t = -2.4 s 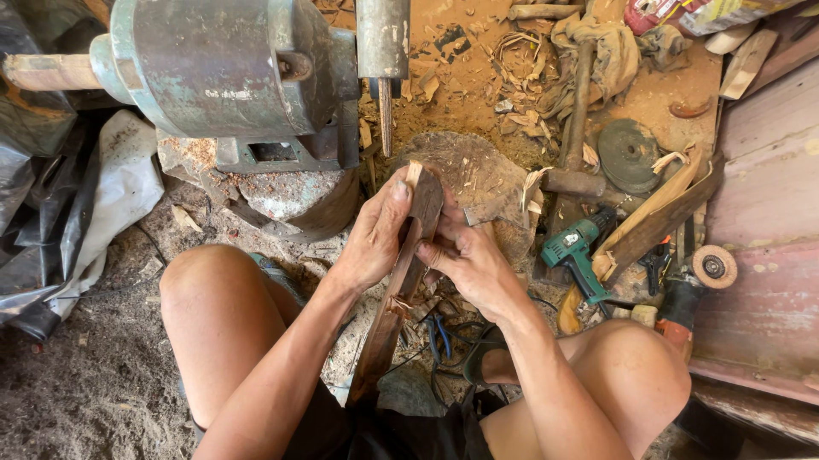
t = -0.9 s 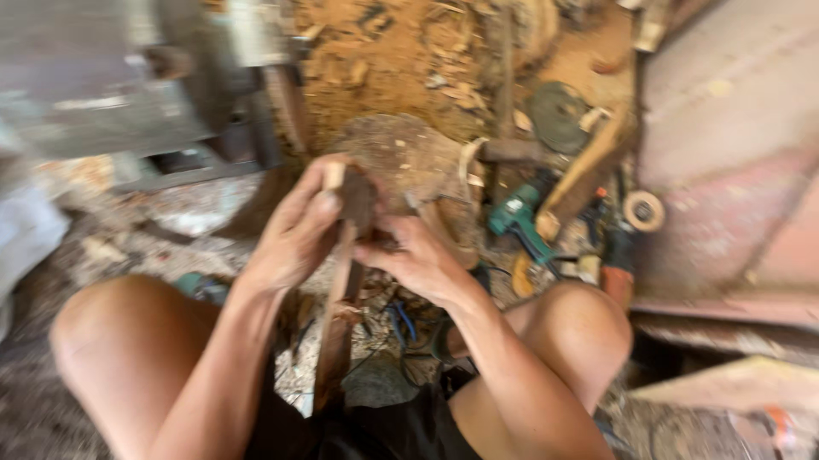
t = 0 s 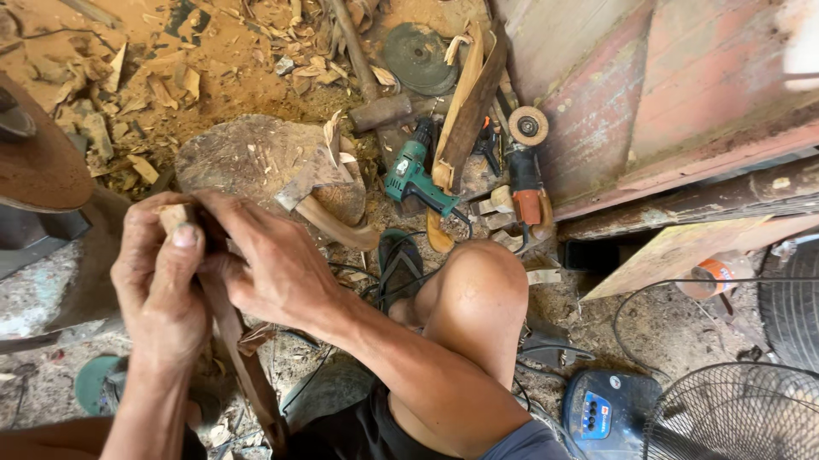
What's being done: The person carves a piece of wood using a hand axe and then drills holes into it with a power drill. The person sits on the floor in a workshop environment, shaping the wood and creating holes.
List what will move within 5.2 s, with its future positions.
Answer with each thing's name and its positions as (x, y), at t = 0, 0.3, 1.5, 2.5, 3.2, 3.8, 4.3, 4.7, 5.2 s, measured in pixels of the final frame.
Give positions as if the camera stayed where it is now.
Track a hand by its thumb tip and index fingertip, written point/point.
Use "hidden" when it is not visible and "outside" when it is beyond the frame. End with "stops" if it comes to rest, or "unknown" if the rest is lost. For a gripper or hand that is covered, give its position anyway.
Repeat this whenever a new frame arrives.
long carved wooden piece: (230, 330) (236, 298) hidden (411, 74) hidden hidden hidden hidden hidden
small wooden block: (209, 230) (225, 203) hidden hidden hidden hidden hidden hidden hidden
left hand: (186, 228)/(194, 216) (210, 213)/(206, 181) unknown
right hand: (213, 261)/(195, 192) (234, 244)/(217, 164) unknown

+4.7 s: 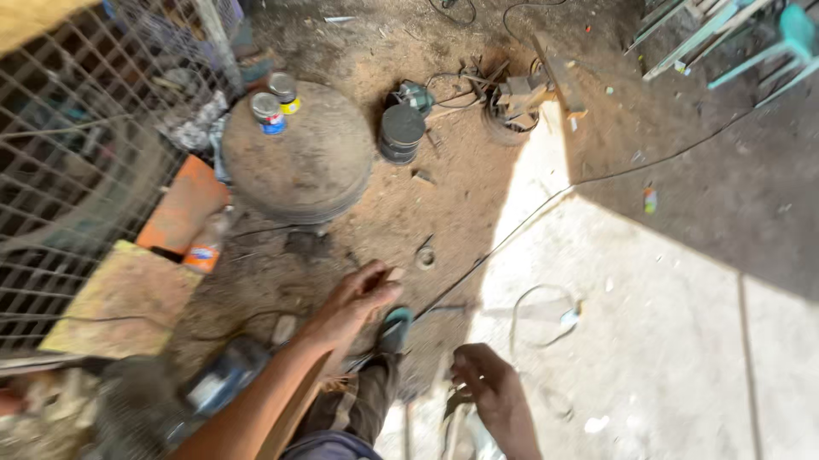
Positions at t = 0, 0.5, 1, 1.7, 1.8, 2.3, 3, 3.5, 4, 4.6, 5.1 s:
long carved wooden piece: (299, 399) (469, 128) outside outside outside outside outside outside outside outside outside
left hand: (398, 300)/(396, 286) (522, 56)/(507, 70) outside outside outside outside outside outside outside outside outside
right hand: (458, 363)/(455, 364) (552, 154)/(544, 162) outside outside outside outside outside outside outside outside outside

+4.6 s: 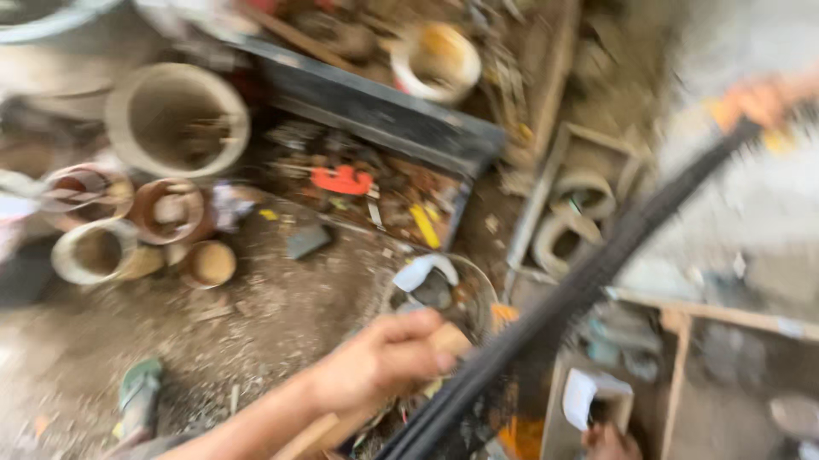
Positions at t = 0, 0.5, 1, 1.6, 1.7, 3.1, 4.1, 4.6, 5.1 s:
long carved wooden piece: (343, 422) outside outside hidden hidden hidden hidden outside outside
right hand: (608, 397)/(611, 396) outside unknown

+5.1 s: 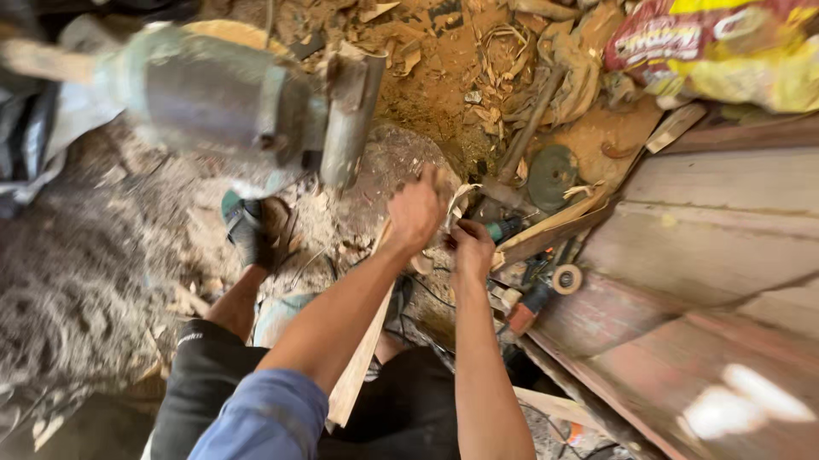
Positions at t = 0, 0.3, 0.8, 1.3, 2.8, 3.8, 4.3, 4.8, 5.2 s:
long carved wooden piece: (371, 319) (367, 243) (363, 214) (362, 179) (367, 185) stops
green power drill: (496, 231) (496, 231) (496, 231) (479, 237) (436, 305) (508, 333) (512, 330) (504, 329) (472, 320)
longer twist drill bit: hidden hidden hidden hidden (469, 246) (497, 222) (490, 233) stops
left hand: (447, 186)/(431, 168) (430, 119)/(425, 112) (433, 117)/(428, 113) (436, 100)/(427, 84) (474, 262)/(466, 260) (495, 228)/(480, 226) (467, 253)/(477, 244) (462, 246)/(470, 236) (488, 232)/(490, 233)
right hand: (455, 218)/(457, 213) (415, 184)/(416, 177) (464, 201)/(473, 193) (460, 259)/(489, 250) (423, 319)/(458, 303) (485, 328)/(495, 324) (492, 324)/(501, 319) (481, 325)/(495, 319) (449, 328)/(492, 326)

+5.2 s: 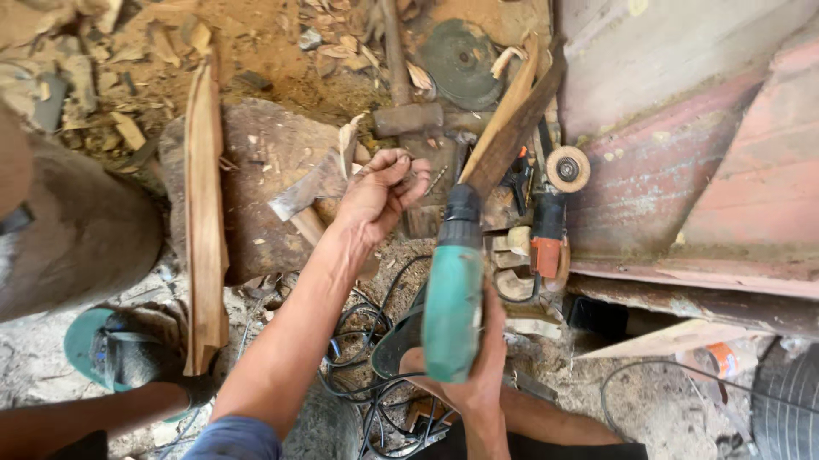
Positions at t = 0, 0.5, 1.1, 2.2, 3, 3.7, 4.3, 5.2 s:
green power drill: (454, 300) (366, 353) (328, 366) (310, 376) (319, 359) (313, 378) (366, 325) (407, 266)
small thin drill bit: hidden hidden hidden hidden hidden (278, 234) (312, 207) (348, 180)
left hand: (402, 162)/(406, 160) (358, 181)/(369, 181) (316, 208)/(325, 207) (284, 219)/(296, 223) (266, 216)/(261, 224) (326, 266)/(308, 241) (355, 208)/(356, 208) (224, 215)/(201, 189)
right hand: (423, 336)/(487, 288) (379, 359)/(411, 319) (359, 373)/(371, 330) (335, 378)/(350, 335) (342, 364)/(363, 328) (342, 374)/(348, 337) (359, 358)/(398, 301) (385, 298)/(397, 271)

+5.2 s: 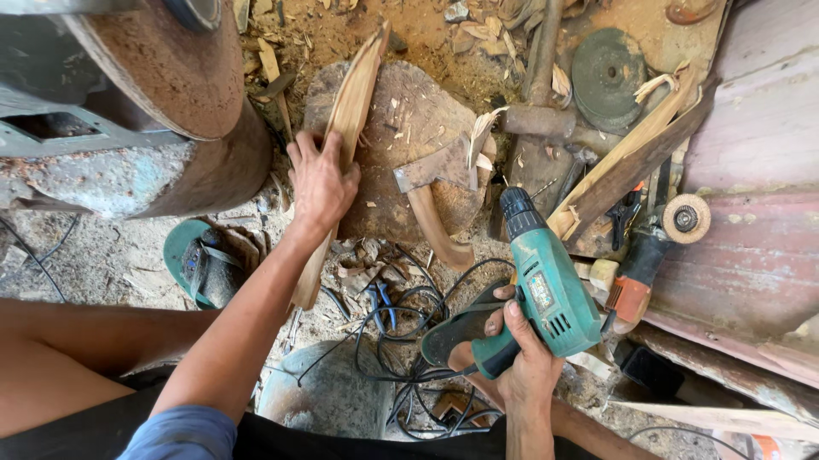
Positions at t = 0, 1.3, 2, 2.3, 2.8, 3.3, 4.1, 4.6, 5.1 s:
long carved wooden piece: (335, 160) (327, 91) (327, 91) (327, 91) (327, 91) (327, 168) (336, 322) (333, 327) (342, 338)
small wooden block: (397, 42) hidden (359, 96) (340, 150) (382, 192) (436, 205) (428, 257) (456, 272) (449, 308)
green power drill: (548, 284) (551, 252) (425, 148) (402, 143) stops
small thin drill bit: (504, 180) (509, 152) hidden hidden hidden hidden hidden hidden hidden
left hand: (350, 175)/(338, 145) (397, 47)/(397, 45) (368, 115)/(363, 103) (346, 164)/(348, 138) (378, 196)/(387, 173) (344, 95)/(315, 60) (352, 300)/(336, 242) (347, 316)/(337, 269) (361, 333)/(353, 271)
right hand: (512, 307)/(525, 283) (512, 266)/(526, 249) (437, 210)/(457, 143) (414, 198)/(426, 125) (414, 211)/(424, 149) (471, 207)/(462, 175) (448, 254)/(466, 194) (464, 249)/(465, 217) (457, 274)/(485, 235)

